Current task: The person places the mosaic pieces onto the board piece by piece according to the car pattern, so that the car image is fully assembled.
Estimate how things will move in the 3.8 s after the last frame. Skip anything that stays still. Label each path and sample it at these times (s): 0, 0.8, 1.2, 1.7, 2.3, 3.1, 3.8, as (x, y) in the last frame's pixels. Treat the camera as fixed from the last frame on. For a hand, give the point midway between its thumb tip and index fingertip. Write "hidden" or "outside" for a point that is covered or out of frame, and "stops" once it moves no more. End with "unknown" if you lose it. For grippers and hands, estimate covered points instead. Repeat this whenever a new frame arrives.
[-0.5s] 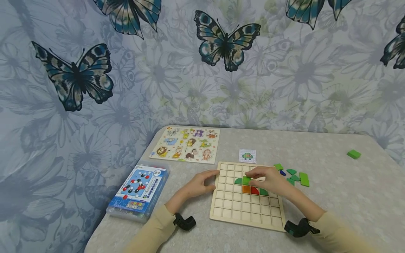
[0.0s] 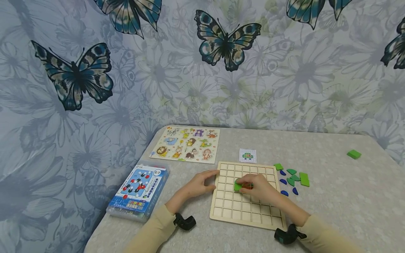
dark green quarter-circle tile: (292, 171) (292, 171) (292, 171) (292, 171) (292, 171) (290, 171) (264, 166)
right hand: (232, 187) (230, 188) (248, 172) (289, 164) (288, 169) (284, 169) (259, 166)

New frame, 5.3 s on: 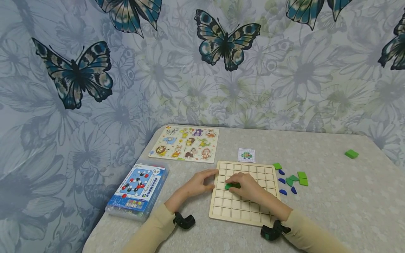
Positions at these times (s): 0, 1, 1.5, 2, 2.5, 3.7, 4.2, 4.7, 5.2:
dark green quarter-circle tile: (294, 178) (294, 178) (294, 178) (293, 178) (293, 177) (230, 189) (228, 194) stops
right hand: (221, 186) (229, 176) (279, 164) (287, 175) (287, 176) (223, 190) (221, 196) (220, 194) (225, 185)

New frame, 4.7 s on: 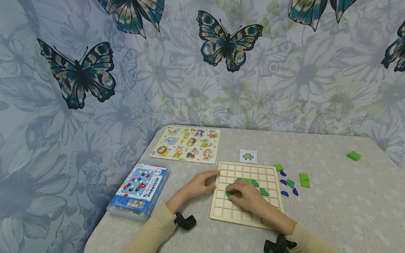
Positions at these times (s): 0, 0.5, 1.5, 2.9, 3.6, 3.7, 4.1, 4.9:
light green square tile: (304, 176) (304, 176) (304, 176) (270, 175) (239, 195) stops
right hand: (221, 195) (226, 185) (298, 175) (265, 174) (232, 195) (231, 195) (231, 195) (254, 170)

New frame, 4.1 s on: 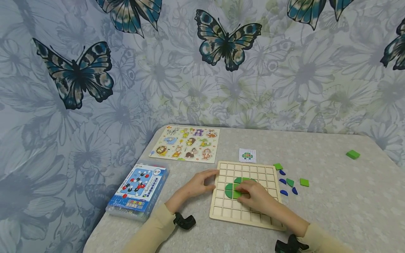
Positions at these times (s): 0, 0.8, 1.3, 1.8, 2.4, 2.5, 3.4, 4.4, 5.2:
light green square tile: (278, 167) (278, 167) (278, 167) (278, 167) (280, 161) (277, 161) (251, 194) (247, 197) (246, 197)
right hand: (230, 194) (253, 170) (276, 161) (274, 164) (276, 160) (273, 161) (247, 193) (242, 195) (281, 174)

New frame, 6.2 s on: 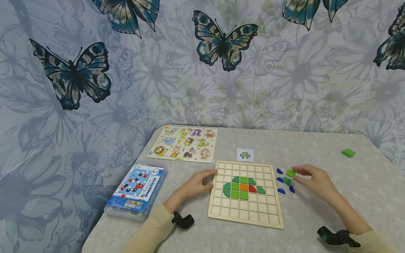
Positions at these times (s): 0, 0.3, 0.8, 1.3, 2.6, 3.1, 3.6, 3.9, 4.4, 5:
light green square tile: (291, 173) (272, 180) (257, 192) (253, 197) stops
dark green quarter-circle tile: (288, 181) (288, 181) (288, 181) (288, 181) (288, 181) (287, 180) (288, 180) (287, 178) (263, 197) (261, 198)
right hand: (287, 173) (267, 179) (252, 193) (248, 197) (255, 185) (282, 178) (282, 178) (279, 176) (256, 195) (254, 195)

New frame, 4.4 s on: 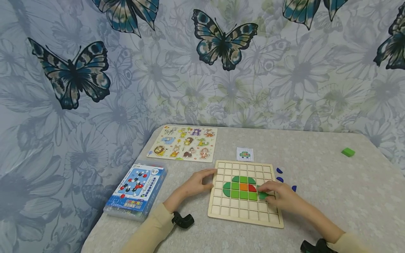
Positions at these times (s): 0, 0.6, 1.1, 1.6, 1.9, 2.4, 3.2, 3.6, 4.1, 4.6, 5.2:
blue semicircle tile: (280, 179) (280, 179) (280, 179) (280, 179) (279, 179) (279, 179) (245, 192) (236, 198) stops
right hand: (255, 194) (254, 195) (255, 194) (274, 177) (273, 178) (273, 178) (240, 191) (229, 199) (226, 200) (225, 201) (233, 190)

